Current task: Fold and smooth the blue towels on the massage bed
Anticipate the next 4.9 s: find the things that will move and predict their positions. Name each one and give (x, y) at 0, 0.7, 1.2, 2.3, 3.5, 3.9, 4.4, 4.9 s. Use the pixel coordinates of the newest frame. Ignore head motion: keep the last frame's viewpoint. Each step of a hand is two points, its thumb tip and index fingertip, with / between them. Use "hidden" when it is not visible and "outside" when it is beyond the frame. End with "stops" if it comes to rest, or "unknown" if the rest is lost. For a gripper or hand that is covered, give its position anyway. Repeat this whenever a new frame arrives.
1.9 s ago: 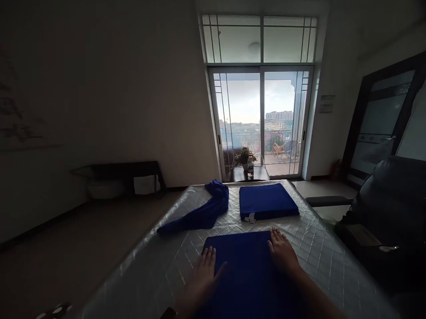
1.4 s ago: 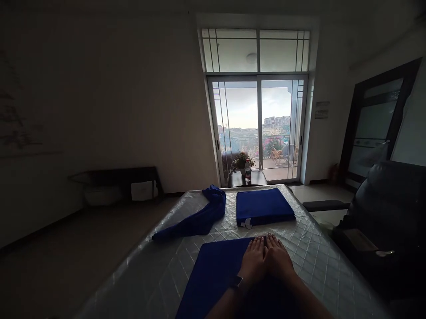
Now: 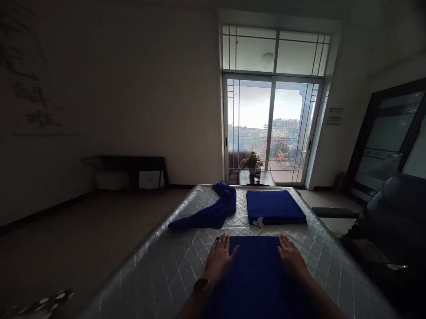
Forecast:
left hand: (238, 246)/(229, 236) (290, 251)/(284, 240) (243, 244)/(237, 236) (237, 245)/(227, 235) (231, 245)/(223, 236) (219, 240)/(220, 235) (215, 241)/(219, 238) (217, 236)/(218, 236)
right hand: (279, 248)/(279, 237) (281, 252)/(278, 238) (280, 248)/(280, 237) (280, 249)/(279, 237) (281, 249)/(279, 238) (283, 244)/(282, 235) (285, 236)/(284, 237) (287, 233)/(284, 232)

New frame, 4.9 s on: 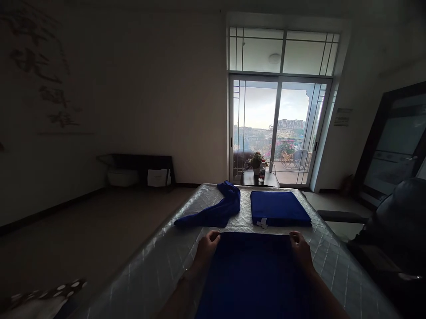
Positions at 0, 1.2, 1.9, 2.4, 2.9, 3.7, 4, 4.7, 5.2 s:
folded blue towel: (256, 276) (274, 277) (257, 278) (256, 274) (256, 279) stops
left hand: (221, 234)/(222, 234) (175, 244)/(173, 239) (222, 240)/(220, 238) (222, 236)/(222, 237) unknown
right hand: (291, 235)/(288, 234) (383, 251)/(371, 241) (294, 244)/(288, 242) (290, 239)/(284, 239) (291, 242)/(285, 237) (282, 251)/(284, 239) stops

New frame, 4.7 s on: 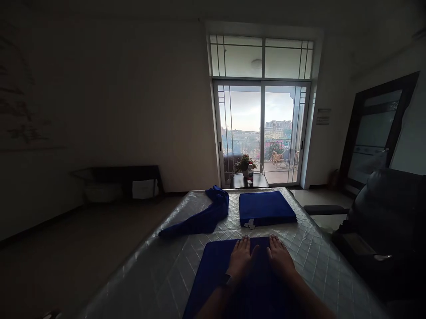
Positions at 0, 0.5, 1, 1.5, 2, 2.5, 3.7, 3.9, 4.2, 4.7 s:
left hand: (257, 247)/(250, 239) (222, 249)/(214, 240) (223, 248)/(214, 241) (271, 248)/(266, 241) (230, 249)/(223, 242) (218, 251)/(209, 242) (224, 249)/(212, 242) (267, 260)/(260, 246) (268, 264)/(260, 251) (216, 264)/(210, 250)
right hand: (269, 249)/(270, 238) (268, 249)/(270, 238) (268, 249)/(270, 238) (270, 251)/(270, 238) (269, 249)/(270, 238) (268, 249)/(270, 238) (268, 258)/(271, 245) stops

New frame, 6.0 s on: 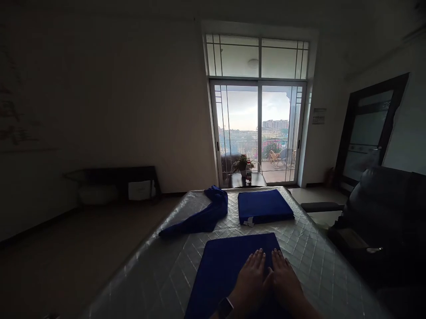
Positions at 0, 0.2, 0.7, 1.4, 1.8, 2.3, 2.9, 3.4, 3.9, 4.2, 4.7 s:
left hand: (271, 273)/(267, 255) (272, 270)/(269, 255) (215, 275)/(209, 258) (216, 273)/(208, 258) (288, 306)/(283, 274) (216, 312)/(214, 284) (214, 317)/(210, 287) (277, 274)/(271, 256) (225, 262)/(217, 250) (219, 262)/(209, 251) (217, 262)/(209, 250)
right hand: (270, 270)/(270, 255) (272, 271)/(269, 256) (270, 269)/(272, 253) (275, 294)/(276, 275) (278, 302)/(274, 280) (277, 301)/(277, 280) (269, 269)/(271, 254) (271, 266)/(269, 251) (271, 262)/(272, 248) (272, 264)/(271, 250) (265, 245)/(267, 234)

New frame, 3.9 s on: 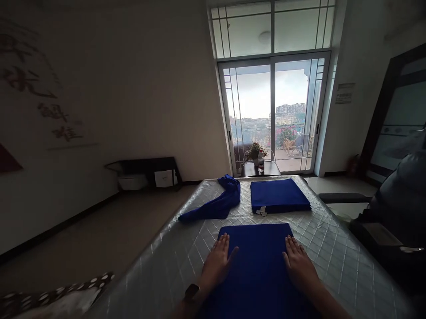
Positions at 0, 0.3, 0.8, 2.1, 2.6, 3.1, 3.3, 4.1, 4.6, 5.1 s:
left hand: (238, 249)/(230, 236) (232, 249)/(223, 237) (230, 249)/(222, 237) (237, 236)/(229, 227) (236, 236)/(226, 228) (234, 236)/(226, 228) (236, 237)/(226, 228) (283, 249)/(279, 236) (235, 243)/(229, 232) (237, 243)/(228, 232)
right hand: (285, 254)/(286, 240) (286, 255)/(285, 241) (279, 235)/(280, 225) (281, 236)/(281, 225) (279, 236)/(281, 225) (281, 247)/(284, 234) stops

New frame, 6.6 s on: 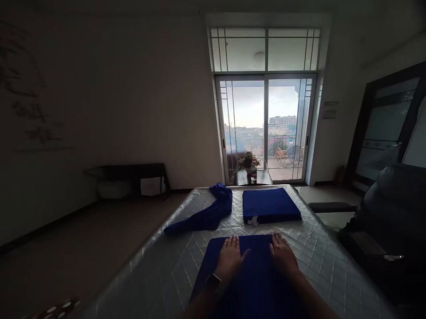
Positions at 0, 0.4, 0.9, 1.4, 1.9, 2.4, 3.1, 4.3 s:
left hand: (249, 249)/(239, 238) (268, 249)/(262, 238) (224, 247)/(216, 238) (225, 247)/(215, 238) (224, 247)/(215, 238) (225, 247)/(216, 238) (270, 246)/(266, 237) (228, 245)/(220, 236)

